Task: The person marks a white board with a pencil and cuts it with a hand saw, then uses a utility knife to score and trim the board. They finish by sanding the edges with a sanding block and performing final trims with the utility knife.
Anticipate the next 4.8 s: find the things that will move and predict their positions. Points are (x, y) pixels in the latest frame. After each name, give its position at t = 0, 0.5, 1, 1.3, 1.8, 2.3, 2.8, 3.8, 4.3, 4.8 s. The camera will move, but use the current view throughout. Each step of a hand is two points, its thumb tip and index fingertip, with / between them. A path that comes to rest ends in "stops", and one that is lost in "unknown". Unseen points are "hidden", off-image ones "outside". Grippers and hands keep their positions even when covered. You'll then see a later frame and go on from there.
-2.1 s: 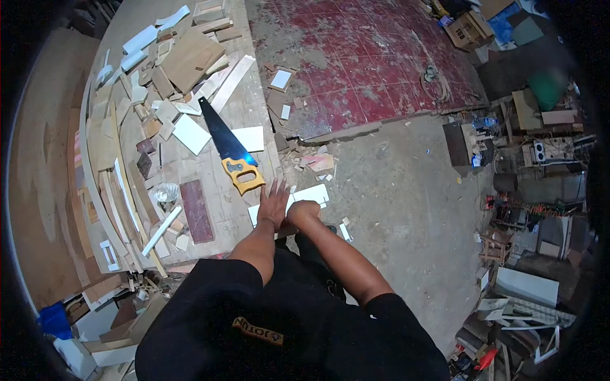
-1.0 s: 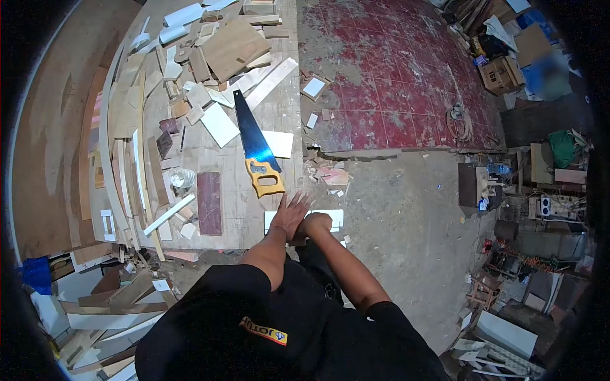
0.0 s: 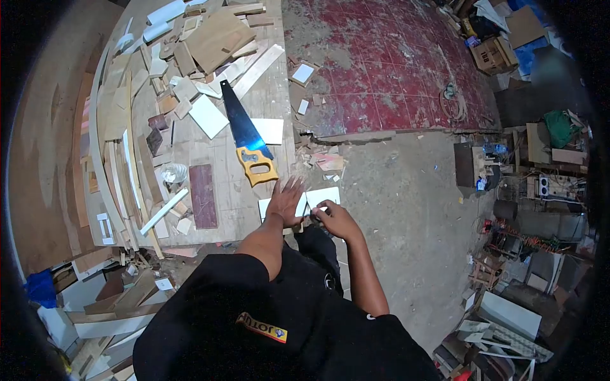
right hand: (314, 216)/(319, 211) (308, 198)/(310, 207) (313, 197)/(307, 209) (316, 198)/(310, 207) (311, 188)/(304, 199) (308, 196)/(305, 203) (313, 201)/(307, 209) (311, 199)/(306, 208) (311, 199)/(307, 205) (310, 206)/(307, 215)

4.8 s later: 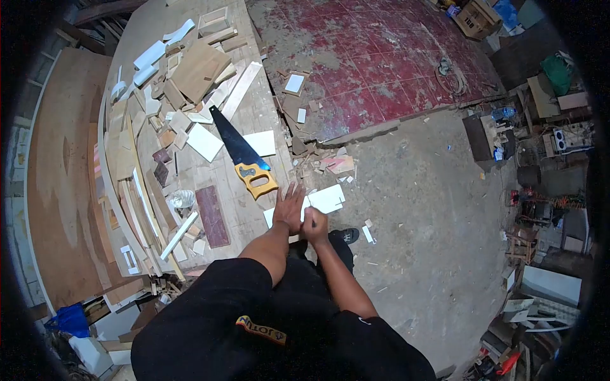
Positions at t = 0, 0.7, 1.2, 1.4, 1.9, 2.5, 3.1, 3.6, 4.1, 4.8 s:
thin saw blade with black handle: (313, 222) (314, 217) (317, 213) (312, 209) (309, 212) (313, 208) (312, 207) (309, 207) hidden hidden
right hand: (307, 207)/(307, 217) (308, 203)/(307, 212) (317, 210)/(319, 210) (310, 232)/(315, 224) (315, 227)/(321, 226) (314, 224)/(320, 223) (311, 216)/(316, 216) (309, 219)/(316, 218) (298, 220)/(309, 212) (314, 208)/(317, 207)

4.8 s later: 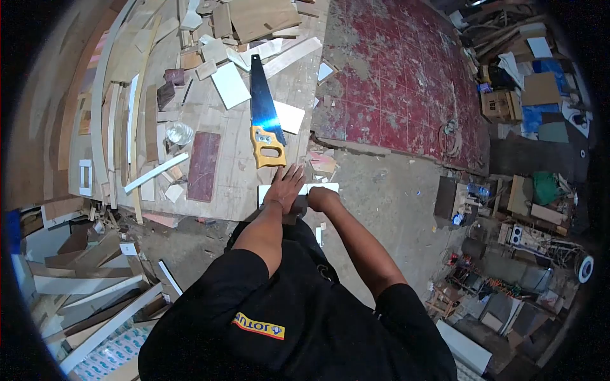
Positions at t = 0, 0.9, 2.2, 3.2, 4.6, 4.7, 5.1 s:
thin saw blade with black handle: hidden hidden hidden (321, 217) (307, 232) (304, 226) (308, 226)
left hand: (292, 193)/(303, 176) (295, 208)/(303, 178) (294, 186)/(304, 174) (301, 211)/(306, 178) stops
right hand: (311, 201)/(312, 201) (304, 198)/(302, 195) (310, 197)/(311, 196) (333, 240)/(336, 243) (307, 252)/(307, 255) (304, 248)/(305, 251) (308, 243)/(308, 244)

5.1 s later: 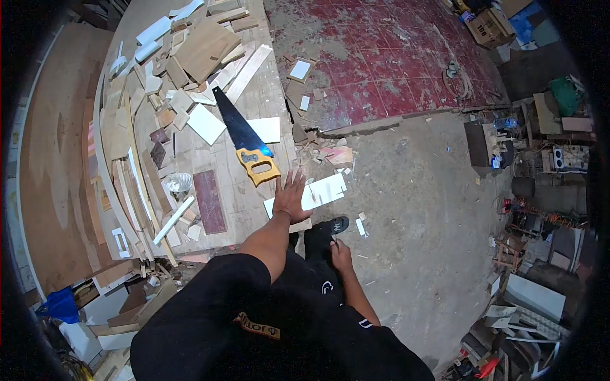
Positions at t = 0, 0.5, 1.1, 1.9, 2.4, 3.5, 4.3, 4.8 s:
white notched board: (305, 197) (304, 197) (305, 199) (305, 199) (305, 199) (311, 197) (290, 222) (294, 218)
thin saw blade with black handle: (327, 225) (321, 203) (322, 213) (328, 210) (326, 212) (376, 214) (221, 178) (221, 178)
right hand: (331, 242)/(333, 242) (330, 234)/(332, 230) (328, 242)/(331, 231) (335, 245)/(337, 233) (338, 248)/(338, 237) (367, 243)/(371, 237) (251, 191)/(247, 176) (257, 186)/(259, 175)

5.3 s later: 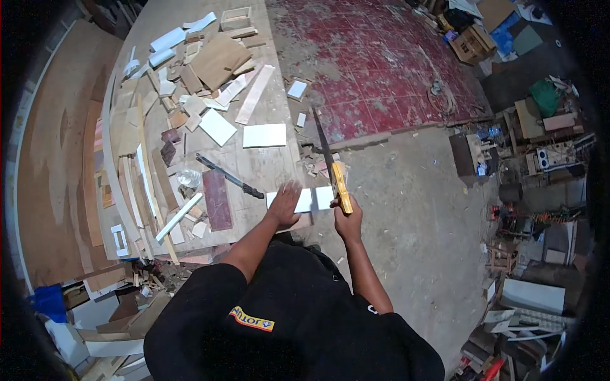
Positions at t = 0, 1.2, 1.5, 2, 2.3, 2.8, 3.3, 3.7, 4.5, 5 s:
white notched board: (302, 200) (310, 193) (310, 192) (310, 193) (310, 193) (309, 192) (309, 185) stops
hand saw with yellow handle: (331, 162) (323, 208) (325, 212) (326, 217) (326, 215) (325, 199) (325, 189) (323, 186) (316, 169) (323, 171)
left hand: (300, 214)/(299, 186) (311, 206)/(310, 178) (312, 206)/(310, 179) (312, 207)/(308, 179) (313, 205)/(309, 177) (314, 205)/(307, 178) (314, 198)/(305, 168) (308, 180)/(296, 159) stops
right hand: (337, 207)/(336, 198) (323, 240)/(330, 244) (325, 244)/(331, 249) (327, 252)/(333, 257) (327, 249)/(332, 256) (327, 223)/(329, 230) (329, 209)/(331, 216) (325, 204)/(329, 210) (319, 176)/(324, 185) (325, 185)/(334, 195)

